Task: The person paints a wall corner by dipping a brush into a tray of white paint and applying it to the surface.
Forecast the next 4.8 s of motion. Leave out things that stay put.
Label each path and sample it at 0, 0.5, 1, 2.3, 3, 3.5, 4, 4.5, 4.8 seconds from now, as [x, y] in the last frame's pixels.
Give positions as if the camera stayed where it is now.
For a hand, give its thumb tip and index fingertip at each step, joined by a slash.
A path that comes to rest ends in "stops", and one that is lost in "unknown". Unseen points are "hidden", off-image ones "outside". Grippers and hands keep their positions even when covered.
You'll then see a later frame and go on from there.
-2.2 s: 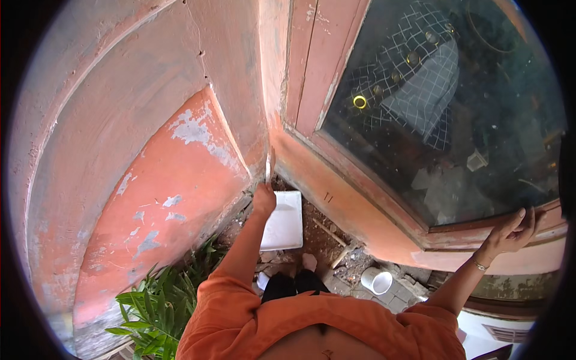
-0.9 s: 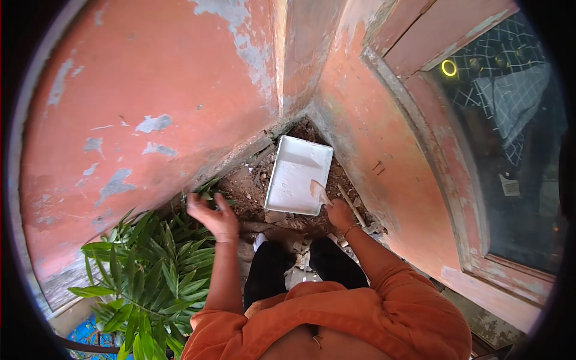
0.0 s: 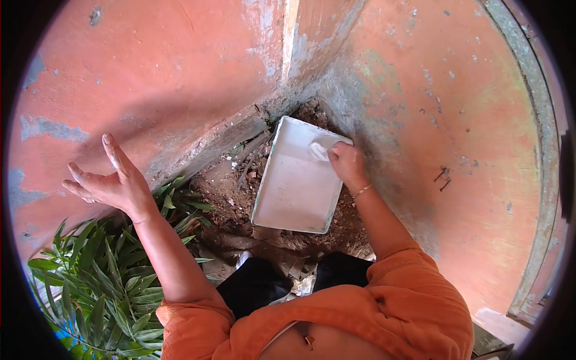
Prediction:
paintbrush with orange-tipped handle: [323, 153] [314, 145] [314, 151] [365, 155] hidden [347, 67] hidden [339, 72] hidden
left hand: [112, 131]/[73, 162] [100, 91]/[82, 122] [123, 71]/[55, 123] [142, 75]/[60, 115] [143, 81]/[68, 115] unknown
right hand: [329, 150]/[334, 151] [315, 134]/[324, 134] [310, 160]/[317, 160] [426, 131]/[400, 140] [513, 78]/[522, 57] [366, 74]/[367, 68] unknown

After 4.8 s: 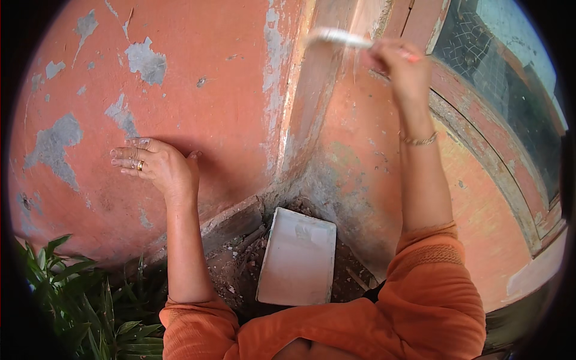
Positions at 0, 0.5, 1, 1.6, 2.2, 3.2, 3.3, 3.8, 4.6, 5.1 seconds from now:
paintbrush with orange-tipped handle: [353, 40] [309, 159] [378, 25] [329, 139] [349, 117] [337, 131] [345, 84] [332, 112] [364, 81] [370, 68]
right hand: [373, 50]/[371, 47] [319, 169]/[320, 167] [387, 43]/[385, 43] [333, 146]/[333, 144] [354, 134]/[352, 130] [344, 126]/[345, 126] [353, 84]/[354, 83] [333, 139]/[332, 136] [374, 107]/[373, 101] [379, 77]/[383, 76]

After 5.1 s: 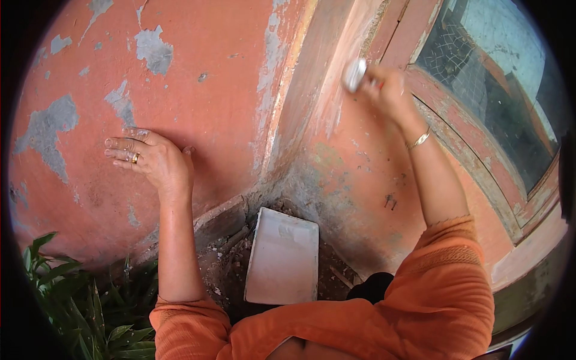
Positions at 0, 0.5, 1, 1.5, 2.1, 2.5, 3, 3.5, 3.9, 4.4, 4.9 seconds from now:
paintbrush with orange-tipped handle: [358, 74] [331, 148] [378, 12] [316, 169] outside [341, 75] [345, 68] outside [392, 7] outside [335, 10]
right hand: [366, 82]/[370, 82] [337, 163]/[336, 158] [380, 28]/[384, 24] [323, 153]/[328, 153] outside [348, 81]/[351, 82] [351, 79]/[351, 78] [398, 10]/[398, 12] [401, 19]/[397, 19] outside [345, 22]/[346, 13]

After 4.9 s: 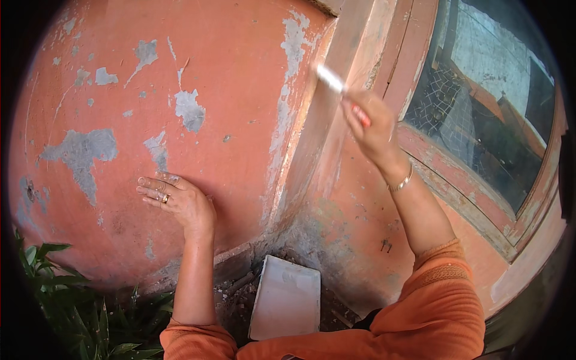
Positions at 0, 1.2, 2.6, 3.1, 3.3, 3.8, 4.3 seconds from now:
paintbrush with orange-tipped handle: [337, 85] [310, 139] [280, 208] [336, 61] [312, 104] [329, 45] hidden
right hand: [345, 96]/[345, 88] [313, 167]/[315, 153] [282, 221]/[284, 216] [342, 67]/[342, 65] [317, 113]/[322, 110] [326, 43]/[327, 39] [289, 30]/[283, 22]

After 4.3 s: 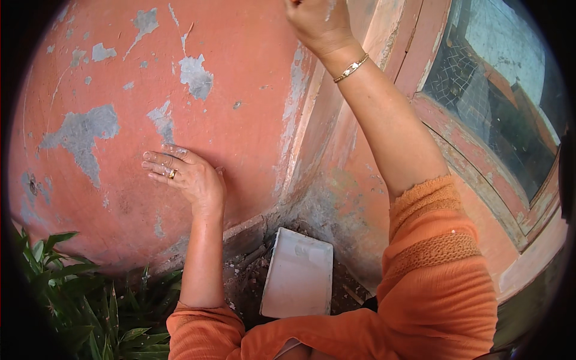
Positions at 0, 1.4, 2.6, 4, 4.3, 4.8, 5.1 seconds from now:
paintbrush with orange-tipped handle: hidden outside [290, 165] [312, 156] [309, 163] [297, 167] [298, 174]
right hand: outside [347, 17]/[345, 10] [297, 193]/[293, 183] [329, 176]/[325, 159] [336, 173]/[321, 163] [319, 184]/[314, 176] [324, 185]/[315, 180]

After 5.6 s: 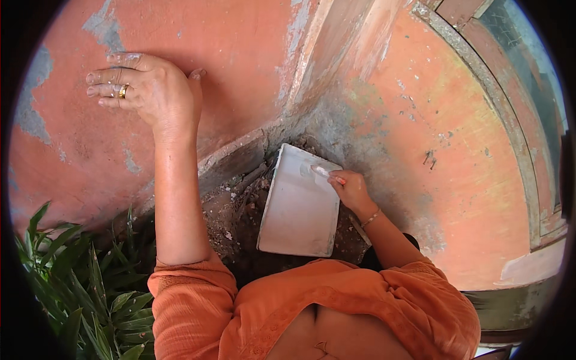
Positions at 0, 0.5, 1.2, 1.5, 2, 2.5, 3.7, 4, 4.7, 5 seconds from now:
paintbrush with orange-tipped handle: [325, 174] [320, 175] [304, 170] [317, 174] [314, 193] [305, 180] [363, 96] hidden [282, 73] [293, 90]
left hand: [189, 59]/[111, 53] [186, 60]/[109, 53] [191, 60]/[108, 55] [188, 61]/[108, 55] [191, 60]/[111, 54] [186, 62]/[108, 56] [174, 69]/[117, 62] [167, 67]/[120, 61] [105, 59]/[61, 89] [84, 85]/[51, 112]
right hand: [330, 178]/[331, 169] [328, 175]/[330, 176] [312, 163]/[312, 162] [340, 165]/[335, 166] [329, 197]/[332, 196] [317, 190]/[321, 188] [379, 123]/[376, 129] unknown

